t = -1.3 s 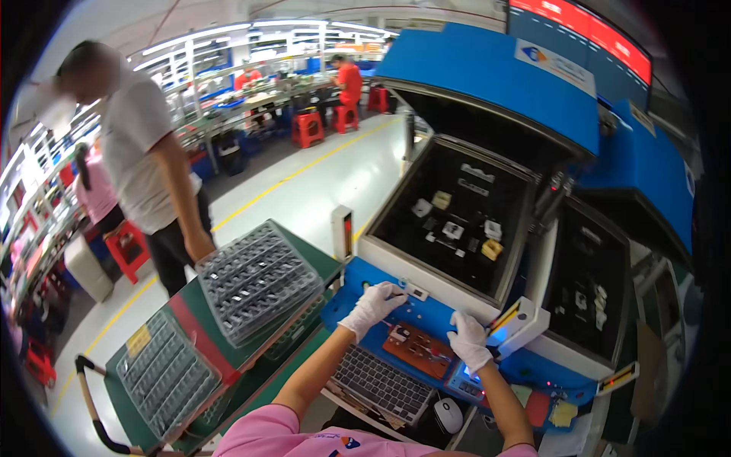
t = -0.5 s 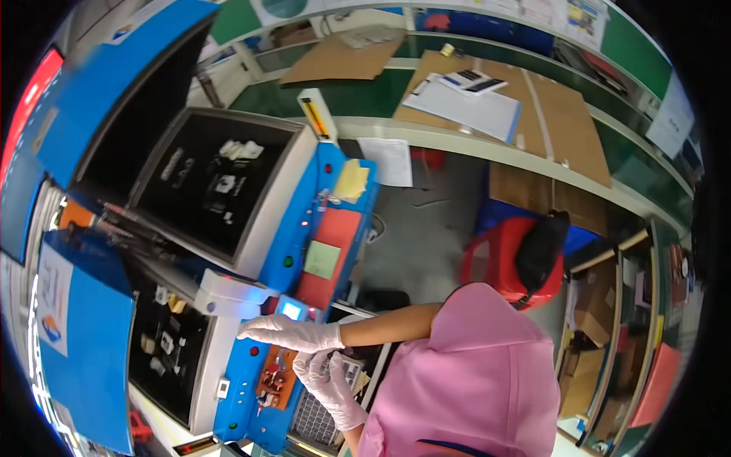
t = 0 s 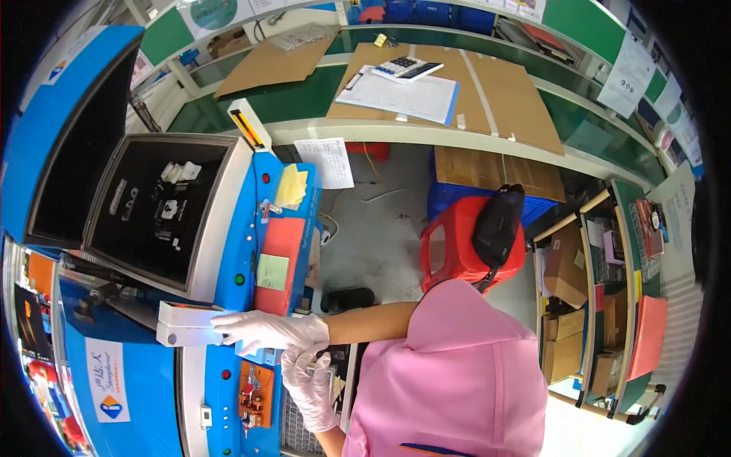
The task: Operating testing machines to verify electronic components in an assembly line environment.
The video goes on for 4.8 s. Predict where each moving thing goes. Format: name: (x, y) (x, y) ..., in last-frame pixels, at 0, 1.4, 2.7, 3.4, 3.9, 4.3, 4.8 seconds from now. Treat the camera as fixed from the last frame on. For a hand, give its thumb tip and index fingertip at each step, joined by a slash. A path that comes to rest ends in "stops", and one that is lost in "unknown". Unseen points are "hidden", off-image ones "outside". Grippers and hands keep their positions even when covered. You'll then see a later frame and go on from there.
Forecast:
small black earbud: hidden (310, 413) (248, 422) (245, 414) stops
small black earbud: (249, 421) (249, 421) (237, 376) (236, 384) (186, 258) (174, 186) (168, 202)
left hand: (328, 357)/(324, 350) (310, 412)/(306, 406) (245, 417)/(239, 419) (246, 416)/(237, 415) (172, 200)/(162, 196) (179, 202)/(175, 201) (204, 244)/(192, 234)
right hand: (231, 334)/(216, 325) (248, 384)/(238, 386) (243, 381)/(231, 379) (238, 386)/(231, 382) (174, 187)/(174, 187) (174, 192)/(171, 186) (170, 204)/(164, 200)

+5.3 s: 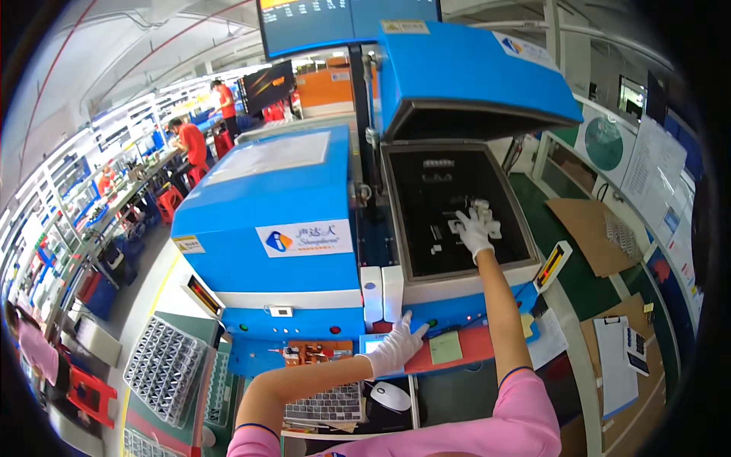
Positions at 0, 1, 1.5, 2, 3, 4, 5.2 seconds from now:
small black earbud: (297, 347) (297, 347) (297, 347) (293, 343) (357, 338) (317, 219) hidden
small black earbud: hidden (380, 373) (286, 409) (279, 349) (300, 352) (291, 351) (291, 351)
left hand: (405, 345)/(413, 336) (386, 378)/(390, 370) (289, 410)/(289, 401) (285, 351)/(281, 343) (305, 355)/(299, 339) (301, 237)/(305, 235) (274, 317)/(271, 313)
right hand: (463, 221)/(461, 210) (437, 328)/(439, 310) (336, 342)/(328, 329) (299, 344)/(290, 337) (357, 344)/(348, 335) (310, 222)/(312, 215) (343, 327)/(345, 320)

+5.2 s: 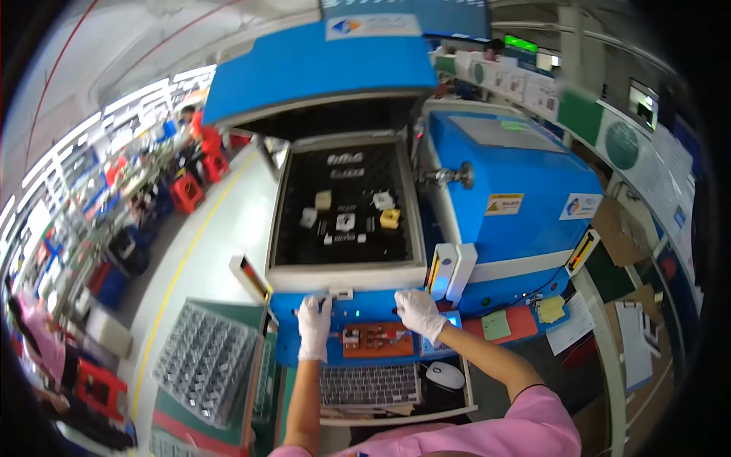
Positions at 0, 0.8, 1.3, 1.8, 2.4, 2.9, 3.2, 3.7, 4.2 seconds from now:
small black earbud: (351, 336) (351, 336) (351, 336) (351, 336) (384, 329) (416, 321) (419, 318) (394, 334) (549, 354)
small black earbud: hidden hidden hidden hidden hidden (353, 332) (351, 332) (382, 334) (419, 335)
left hand: (329, 300)/(325, 297) (225, 344)/(214, 344) (164, 419)/(159, 419) outside (252, 392)/(248, 384) (351, 330)/(353, 323) (351, 331)/(352, 324) (352, 330)/(353, 323) (476, 383)/(480, 372)
right hand: (398, 309)/(401, 302) (398, 331)/(390, 317) (396, 325)/(390, 291) (398, 325)/(388, 317) (349, 334)/(342, 326) (402, 324)/(398, 312) (416, 324)/(413, 313) (397, 341)/(394, 334) (547, 351)/(548, 343)

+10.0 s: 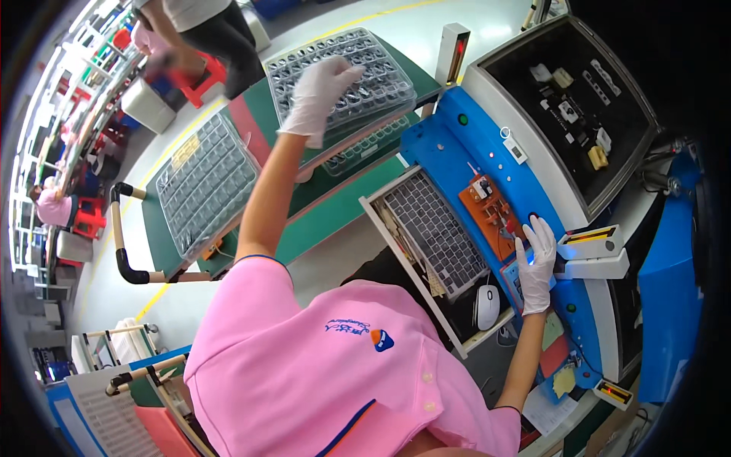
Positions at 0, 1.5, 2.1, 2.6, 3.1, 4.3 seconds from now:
small black earbud: (481, 189) (481, 189) (481, 189) (481, 189) (479, 185) (531, 193)
left hand: (361, 71)/(347, 77) (182, 182)/(178, 183) (187, 231)/(182, 236) (173, 223)/(165, 227) (446, 185)/(450, 172) (516, 167)/(526, 159)
right hand: (517, 244)/(525, 224) (603, 193)/(668, 102) (510, 216)/(516, 187) (518, 231)/(520, 218) (484, 190)/(483, 177) (528, 188)/(536, 175)

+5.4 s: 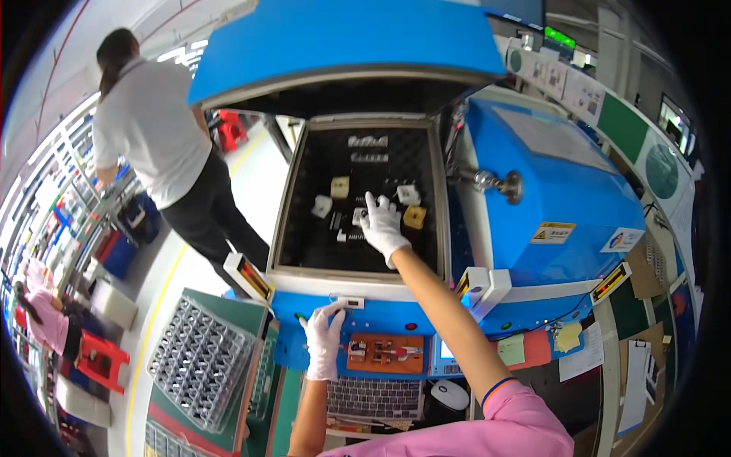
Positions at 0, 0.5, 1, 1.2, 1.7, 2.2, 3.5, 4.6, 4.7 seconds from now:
small black earbud: (336, 313) (330, 313) (321, 327) (318, 333) (309, 349) (325, 348) (355, 343) (337, 350) (337, 350)
small black earbud: (358, 350) (358, 350) (358, 350) (358, 350) (358, 350) (358, 350) (422, 347) hidden hidden
left hand: (342, 313)/(340, 306) (338, 315)/(339, 307) (318, 345)/(320, 334) (330, 350)/(330, 336) (311, 353)/(311, 341) (333, 356)/(328, 344) (364, 348)/(359, 335) (531, 227)/(526, 206) (527, 227)/(524, 211)
right hand: (364, 214)/(367, 204) (409, 324)/(411, 314) (391, 393)/(382, 376) (405, 412)/(392, 391) (394, 375)/(381, 360) (391, 344)/(386, 334) (418, 345)/(414, 335) (536, 211)/(538, 202) (536, 211)/(538, 203)

